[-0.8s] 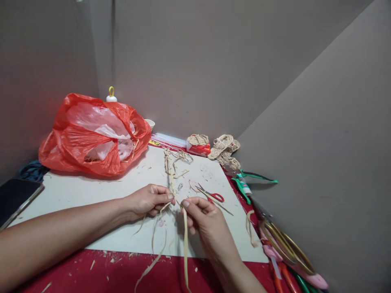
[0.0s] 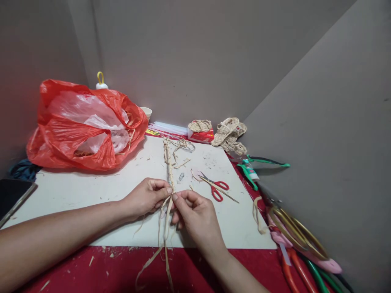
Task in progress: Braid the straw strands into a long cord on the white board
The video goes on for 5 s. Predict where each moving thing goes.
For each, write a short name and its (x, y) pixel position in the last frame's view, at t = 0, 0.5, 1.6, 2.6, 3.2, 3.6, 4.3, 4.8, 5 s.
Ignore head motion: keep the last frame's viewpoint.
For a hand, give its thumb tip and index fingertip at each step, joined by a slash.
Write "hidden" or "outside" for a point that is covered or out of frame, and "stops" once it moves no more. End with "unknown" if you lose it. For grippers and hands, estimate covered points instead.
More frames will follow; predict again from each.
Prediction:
braided straw cord: (171, 179) (170, 177) (169, 175) (172, 180) (172, 187) (172, 189) (171, 181) stops
long flat straw strand: (166, 240) (151, 241) (165, 233) hidden hidden hidden hidden hidden hidden
left hand: (177, 188)/(169, 200) (175, 189)/(169, 200) (171, 187)/(169, 200) (165, 199)/(165, 208) (166, 211)/(172, 208) (169, 218)/(171, 213) (171, 197)/(172, 207) (181, 195)/(171, 204) (179, 196)/(172, 204)
right hand: (173, 193)/(173, 207) (172, 198)/(168, 205) (170, 190)/(176, 207) (168, 200)/(175, 205) (165, 202)/(177, 212) (168, 202)/(173, 210) (172, 200)/(180, 212) stops

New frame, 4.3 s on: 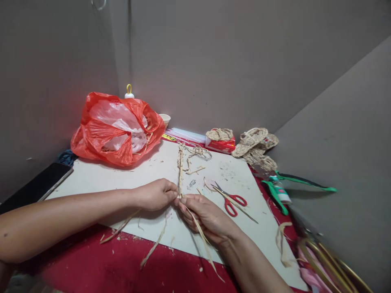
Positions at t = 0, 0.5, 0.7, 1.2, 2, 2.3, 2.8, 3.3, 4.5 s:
left hand: (179, 197)/(178, 207) (188, 196)/(177, 203) (186, 196)/(178, 203) (186, 196)/(181, 196) (156, 199)/(152, 194) (145, 166)/(146, 164) (175, 194)/(173, 196) (183, 198)/(176, 197) (177, 198)/(175, 203)

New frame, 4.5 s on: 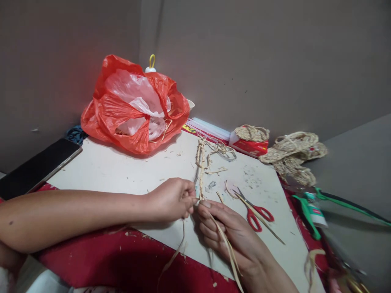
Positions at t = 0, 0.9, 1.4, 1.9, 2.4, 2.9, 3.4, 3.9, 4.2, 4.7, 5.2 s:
left hand: (198, 201)/(194, 206) (202, 204)/(201, 198) (213, 203)/(202, 203) (209, 198)/(203, 199) (201, 196)/(200, 196) (204, 198)/(198, 198) (205, 200)/(197, 196) (204, 200)/(198, 201) (204, 202)/(198, 202) (207, 199)/(200, 200) (195, 193)/(196, 197)
right hand: (202, 202)/(208, 218) (210, 203)/(217, 217) (212, 204)/(218, 217) (205, 201)/(212, 220) (199, 197)/(203, 218) (198, 198)/(201, 222) (199, 201)/(199, 222) unknown

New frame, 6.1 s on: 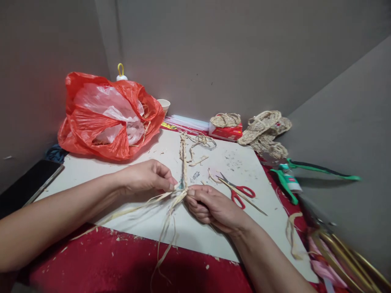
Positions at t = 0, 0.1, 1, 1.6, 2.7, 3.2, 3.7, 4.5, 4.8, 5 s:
left hand: (175, 188)/(173, 187) (179, 194)/(175, 192) (184, 197)/(181, 192) (187, 189)/(181, 200) (185, 197)/(191, 205) (182, 194)/(177, 205) (174, 194)/(171, 201) (176, 198)/(172, 199) (175, 198)/(172, 200) (174, 195)/(170, 196)
right hand: (186, 194)/(196, 205) (186, 194)/(197, 205) (184, 191)/(194, 204) (185, 192)/(194, 206) (183, 193)/(194, 208) (183, 193)/(192, 209) (184, 196)/(191, 207) (182, 198)/(187, 210) (179, 196)/(182, 208) (180, 197)/(185, 209)

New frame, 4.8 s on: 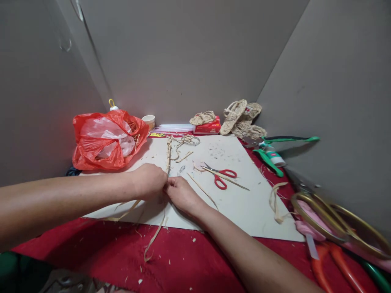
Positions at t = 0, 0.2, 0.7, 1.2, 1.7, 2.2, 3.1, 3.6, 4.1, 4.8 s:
braided straw cord: (169, 167) (168, 166) (168, 168) (164, 170) (165, 169) (161, 170) (163, 169) (164, 170) stops
left hand: (159, 188)/(158, 190) (158, 185)/(157, 187) (159, 188)/(161, 195) (159, 190)/(161, 193) (163, 183)/(164, 176) (157, 173)/(157, 174) (167, 180)/(163, 190) (166, 183)/(159, 190) (167, 187)/(164, 195) (169, 186)/(160, 193)
right hand: (162, 186)/(165, 194) (163, 186)/(167, 194) (163, 186)/(169, 192) (159, 184)/(167, 192) (159, 178)/(166, 187) (159, 178)/(165, 188) (164, 183)/(165, 193) (168, 183)/(172, 193) (167, 187)/(167, 198) (164, 200)/(169, 212)

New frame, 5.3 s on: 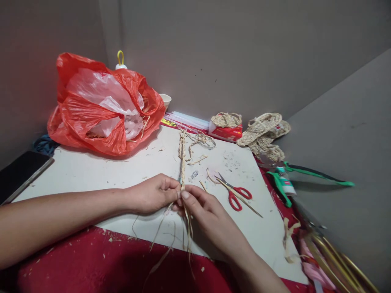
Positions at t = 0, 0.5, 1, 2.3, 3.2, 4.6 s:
left hand: (190, 193)/(183, 210) (183, 197)/(179, 212) (175, 199)/(178, 213) (172, 202)/(168, 213) (149, 121)/(144, 124) (138, 190)/(138, 197)
right hand: (186, 190)/(179, 197) (179, 193)/(182, 216) (178, 194)/(182, 213) (175, 199)/(176, 211) (175, 199)/(175, 213) (174, 200)/(174, 214)

